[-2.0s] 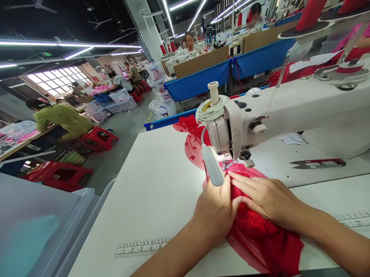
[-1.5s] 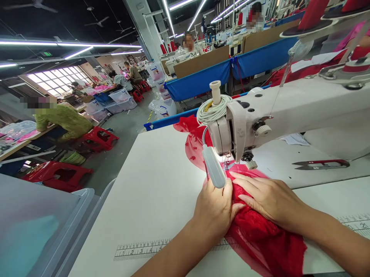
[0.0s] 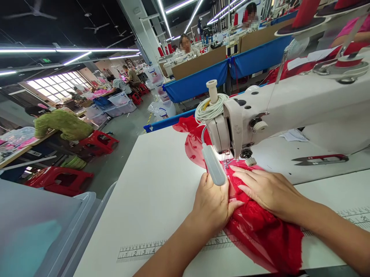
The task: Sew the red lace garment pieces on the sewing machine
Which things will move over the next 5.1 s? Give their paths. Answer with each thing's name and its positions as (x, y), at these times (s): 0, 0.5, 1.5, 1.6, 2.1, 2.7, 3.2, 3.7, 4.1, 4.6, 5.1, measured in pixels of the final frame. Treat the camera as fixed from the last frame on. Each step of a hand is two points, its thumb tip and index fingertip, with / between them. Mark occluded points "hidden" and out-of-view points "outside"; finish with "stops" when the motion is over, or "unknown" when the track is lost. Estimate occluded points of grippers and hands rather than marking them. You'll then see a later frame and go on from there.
red lace garment piece: (253, 218) (255, 217) (256, 215) (257, 216) (255, 212) (253, 209) (254, 207) (252, 204) (251, 200) (254, 200) (254, 199)
left hand: (247, 200)/(228, 184) (245, 199)/(229, 178) (252, 212)/(233, 184) (252, 212)/(233, 183) (247, 205)/(232, 176) (246, 203)/(228, 195) (254, 217)/(235, 183) (255, 221)/(234, 179) (248, 208)/(233, 174) (252, 210)/(231, 194) (252, 213)/(235, 182)
right hand: (245, 182)/(232, 172) (243, 183)/(232, 173) (252, 186)/(236, 181) (252, 186)/(236, 181) (250, 181)/(235, 175) (255, 182)/(241, 186) (255, 180)/(247, 186) (253, 179)/(245, 182) (249, 173)/(243, 177) (249, 175)/(235, 176) (257, 176)/(241, 181)

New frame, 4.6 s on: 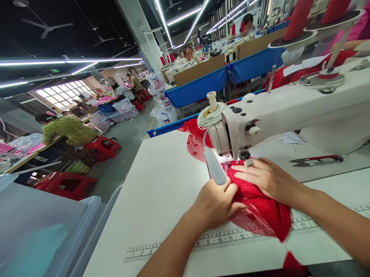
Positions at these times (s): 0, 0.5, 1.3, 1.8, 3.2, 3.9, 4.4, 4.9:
red lace garment piece: (254, 200) (255, 199) (251, 196) (251, 195) (244, 184) (243, 184) stops
red lace garment piece: (292, 264) (292, 264) (292, 264) (292, 264) (292, 264) (292, 264) outside outside
left hand: (252, 209)/(233, 195) (252, 212)/(236, 183) (250, 206)/(233, 180) (246, 205)/(234, 180) (205, 149)/(205, 142) outside outside (242, 206)/(244, 212)
right hand: (249, 176)/(236, 178) (256, 177)/(241, 183) (255, 172)/(241, 177) (255, 172)/(242, 179) (249, 167)/(240, 166) outside unknown

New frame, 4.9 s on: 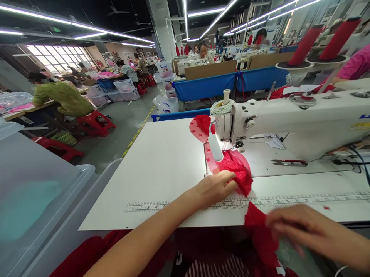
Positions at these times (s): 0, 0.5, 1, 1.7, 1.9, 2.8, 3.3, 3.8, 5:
red lace garment piece: (232, 165) (228, 168) (232, 172) (231, 167) (229, 162) (229, 168) (227, 166) (233, 156) (233, 174)
red lace garment piece: (261, 235) (253, 223) (253, 223) (253, 223) (253, 223) (253, 223) (253, 223) (264, 209) (246, 222)
left hand: (228, 182)/(228, 188) (223, 179)/(222, 184) (225, 182)/(225, 188) (222, 175)/(221, 175) (219, 170)/(216, 175) (229, 186)/(231, 179) (212, 165)/(215, 169) (222, 162)/(213, 162) (221, 165)/(221, 170)
right hand: (266, 210)/(265, 222) (236, 168)/(241, 171) (249, 176)/(242, 171) (253, 161)/(251, 164) (242, 173)/(238, 167) (243, 170)/(234, 171) (236, 165)/(236, 168) (243, 152)/(241, 158) (243, 168)/(236, 173)

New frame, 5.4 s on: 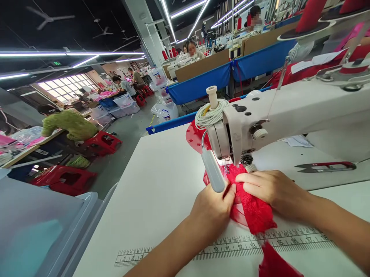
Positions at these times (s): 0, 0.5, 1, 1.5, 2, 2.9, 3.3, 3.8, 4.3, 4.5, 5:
red lace garment piece: (247, 199) (246, 199) (244, 197) (244, 194) (244, 193) (239, 175) (239, 174) (241, 175) (240, 176) (239, 177) (242, 192)
red lace garment piece: (276, 264) (276, 264) (276, 264) (276, 264) (276, 264) (294, 253) (294, 252) (294, 252) (292, 258) (292, 256) (275, 260)
left hand: (230, 200)/(235, 188) (264, 243)/(237, 189) (261, 240)/(236, 188) (253, 224)/(234, 183) (248, 212)/(234, 189) (231, 190)/(230, 187) (225, 179)/(231, 183) (230, 183)/(230, 184) (235, 184)/(229, 187) (230, 184)/(229, 189) (226, 188)/(232, 188)
right hand: (248, 186)/(252, 197) (250, 185)/(251, 194) (249, 184)/(251, 194) (248, 180)/(252, 191) (248, 183)/(249, 189) (248, 180)/(257, 190) (247, 178)/(248, 186) (253, 173)/(247, 179) (248, 181)/(241, 178) (252, 182)/(240, 180) (258, 191)/(252, 203)

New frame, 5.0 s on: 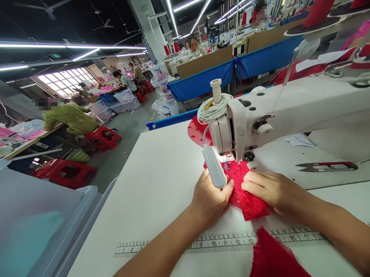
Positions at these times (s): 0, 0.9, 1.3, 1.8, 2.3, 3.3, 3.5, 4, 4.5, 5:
red lace garment piece: (242, 189) (241, 186) (240, 183) (239, 182) (238, 181) (234, 173) (235, 177) (236, 175) (238, 178) (242, 181)
red lace garment piece: (273, 258) (273, 258) (273, 258) (273, 258) (273, 258) (276, 248) (273, 253) stops
left hand: (226, 184)/(232, 184) (258, 228)/(233, 182) (250, 217)/(232, 177) (245, 205)/(232, 187) (227, 186)/(235, 185) (235, 189)/(229, 196) (226, 185)/(232, 192) (229, 186)/(232, 191) (223, 185)/(227, 199) (224, 185)/(231, 196)
right hand: (259, 188)/(251, 200) (254, 189)/(256, 200) (246, 188)/(248, 191) (245, 191)/(243, 191) (257, 187)/(243, 188) (244, 181)/(251, 195) (242, 187)/(242, 186) (254, 180)/(245, 181) (260, 179)/(250, 186) (271, 187)/(250, 179)

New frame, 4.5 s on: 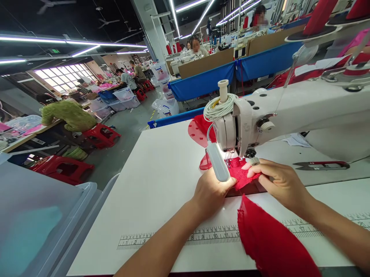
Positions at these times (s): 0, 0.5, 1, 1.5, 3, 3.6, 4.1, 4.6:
red lace garment piece: (272, 240) (272, 240) (268, 241) (277, 233) (273, 238) stops
left hand: (225, 180)/(228, 193) (226, 180)/(232, 191) (230, 182)/(225, 195) (228, 183)/(235, 190) (226, 170)/(219, 179) (230, 179)/(233, 186) (255, 218)/(240, 184) (258, 222)/(238, 185)
right hand: (260, 175)/(250, 181) (270, 182)/(251, 175) (255, 185)/(239, 180) (246, 176)/(243, 181) (258, 168)/(248, 167) (273, 176)/(256, 180) (270, 177)/(260, 186) (270, 176)/(256, 184)

